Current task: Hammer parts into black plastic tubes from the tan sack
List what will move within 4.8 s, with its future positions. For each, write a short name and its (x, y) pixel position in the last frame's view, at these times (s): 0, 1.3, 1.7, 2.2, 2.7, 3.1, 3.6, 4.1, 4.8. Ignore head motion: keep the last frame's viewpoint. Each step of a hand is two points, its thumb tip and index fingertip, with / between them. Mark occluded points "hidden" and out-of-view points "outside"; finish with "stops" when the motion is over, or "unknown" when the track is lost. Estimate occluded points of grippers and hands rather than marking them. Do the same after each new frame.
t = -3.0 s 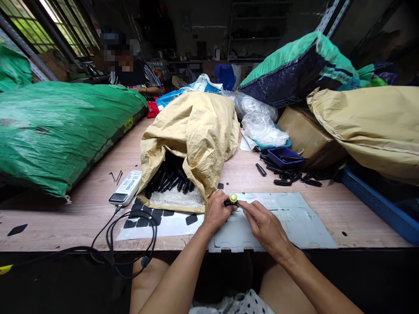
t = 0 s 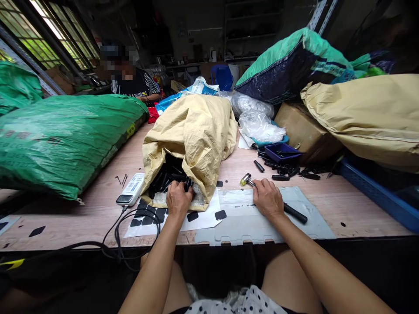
small mallet with yellow face and black handle: (274, 200) (271, 196) (258, 210) (262, 216) (271, 196) stops
black plastic tube: hidden (231, 198) (230, 199) (230, 199) (231, 200) (265, 300) hidden hidden (220, 217)
left hand: (189, 187)/(186, 187) (230, 201)/(228, 197) (230, 202)/(228, 197) (229, 202)/(228, 197) (229, 200)/(228, 197) (253, 297)/(257, 288) (232, 286)/(233, 277) outside (218, 218)/(216, 215)
right hand: (256, 188)/(253, 183) (256, 184)/(252, 177) (242, 199)/(234, 189) (247, 202)/(238, 193) (253, 184)/(249, 179) stops

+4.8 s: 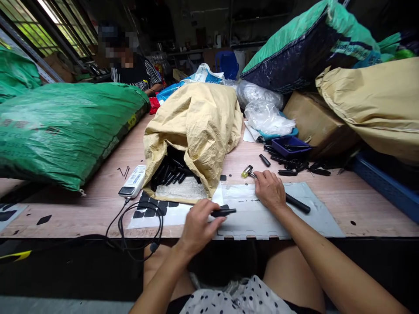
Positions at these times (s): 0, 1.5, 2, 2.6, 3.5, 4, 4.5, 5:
small mallet with yellow face and black handle: (276, 191) (270, 224) (279, 202) (278, 201) (278, 201) (278, 201) (278, 201) (274, 213)
black plastic tube: (223, 212) (233, 203) (235, 203) (246, 231) hidden hidden hidden hidden
black plastic tube: hidden hidden hidden hidden hidden (186, 185) (236, 203) (235, 203)
left hand: (222, 213)/(219, 210) (236, 207)/(234, 202) (234, 207)/(232, 202) (246, 241)/(247, 236) (199, 185)/(200, 189) (195, 186)/(190, 189) (238, 205)/(237, 200) (237, 206)/(237, 201)
right hand: (257, 180)/(255, 175) (255, 211)/(243, 200) (259, 188)/(253, 182) (258, 189)/(254, 182) (258, 189)/(254, 183) (258, 188)/(254, 182) (257, 188)/(254, 182) (258, 199)/(250, 188)

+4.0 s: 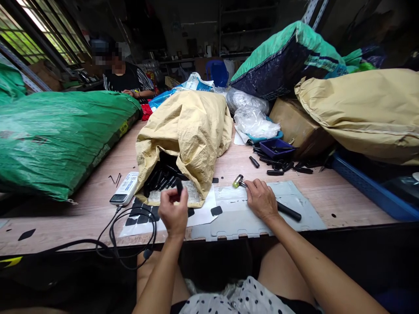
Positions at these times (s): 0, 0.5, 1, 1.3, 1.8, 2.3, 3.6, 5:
small mallet with yellow face and black handle: (267, 200) (267, 199) (262, 210) (262, 217) (264, 221) (269, 194) stops
black plastic tube: (179, 188) (228, 203) (228, 204) (228, 203) (227, 203) (228, 203) hidden hidden
left hand: (188, 189)/(183, 192) (230, 205)/(229, 201) stops
right hand: (248, 189)/(245, 183) (248, 189)/(245, 183) (248, 199)/(240, 188) (245, 207)/(236, 196) (251, 208)/(240, 197) (251, 183)/(246, 178) stops

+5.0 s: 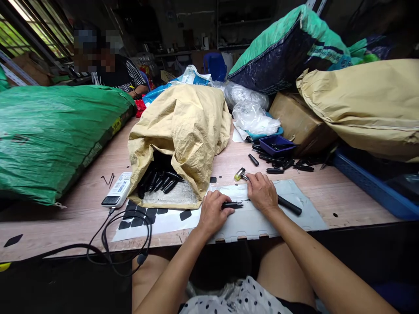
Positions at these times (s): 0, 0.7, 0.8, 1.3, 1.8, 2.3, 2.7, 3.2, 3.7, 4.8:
small mallet with yellow face and black handle: (268, 193) (266, 188) (266, 195) (258, 222) (266, 220) (271, 198) stops
black plastic tube: (232, 205) (230, 204) (230, 204) (228, 204) (229, 205) (230, 204) (231, 203) (220, 257) hidden hidden
left hand: (233, 210)/(232, 203) (230, 208)/(227, 202) (230, 208)/(227, 202) (231, 208)/(227, 203) (230, 208)/(227, 202) (228, 208)/(227, 203) (231, 210)/(230, 205) (223, 268)/(226, 254) (196, 214)/(196, 217) (191, 209)/(190, 202)
right hand: (250, 182)/(247, 176) (253, 178)/(248, 171) (251, 184)/(245, 176) (242, 210)/(231, 199) (250, 207)/(240, 196) (251, 186)/(247, 181) stops

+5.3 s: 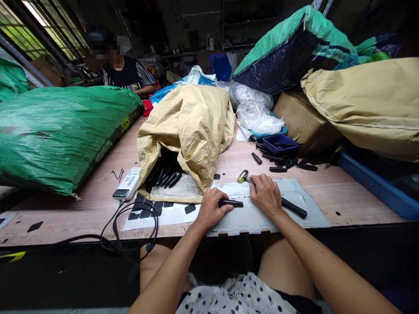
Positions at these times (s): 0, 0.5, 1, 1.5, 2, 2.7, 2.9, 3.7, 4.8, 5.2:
small mallet with yellow face and black handle: (273, 195) (266, 206) (257, 220) (271, 211) (272, 194) (271, 194) (273, 194) (271, 194) (271, 200) (258, 219)
black plastic tube: (231, 203) (231, 202) (226, 201) (231, 202) (231, 203) (229, 267) (221, 250) hidden hidden hidden
black plastic tube: hidden hidden hidden hidden hidden hidden hidden (172, 181) (232, 203) (229, 202)
left hand: (232, 206)/(229, 200) (233, 206)/(230, 200) (233, 205)/(231, 201) (233, 205)/(231, 201) (230, 207)/(228, 201) (228, 270)/(229, 261) (226, 265)/(227, 250) (176, 184)/(172, 186) (234, 206)/(232, 201) (235, 206)/(232, 204)
right hand: (252, 184)/(251, 179) (250, 194)/(242, 186) (244, 208)/(233, 197) (255, 200)/(246, 189) (252, 182)/(249, 176) (252, 182)/(250, 179) (252, 182)/(250, 178) (252, 182)/(250, 179) (254, 187)/(248, 180) (245, 208)/(234, 198)

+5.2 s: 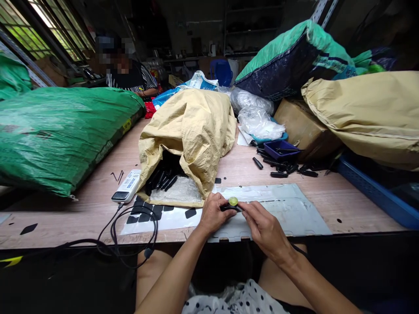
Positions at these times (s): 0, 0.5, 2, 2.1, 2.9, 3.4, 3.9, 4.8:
small mallet with yellow face and black handle: (261, 225) (275, 218) (282, 199) stops
black plastic tube: (230, 207) (233, 208) (221, 259) hidden hidden hidden hidden hidden
black plastic tube: hidden hidden hidden hidden hidden (166, 193) (166, 192) (237, 206)
left hand: (236, 211)/(233, 208) (234, 212)/(233, 206) (229, 270)/(231, 264) (231, 286)/(231, 279) (177, 173)/(164, 170) (197, 187)/(187, 175) (164, 194)/(162, 190) (236, 209)/(235, 205)
right hand: (247, 214)/(236, 203) (258, 205)/(249, 194) (259, 185)/(258, 181) stops

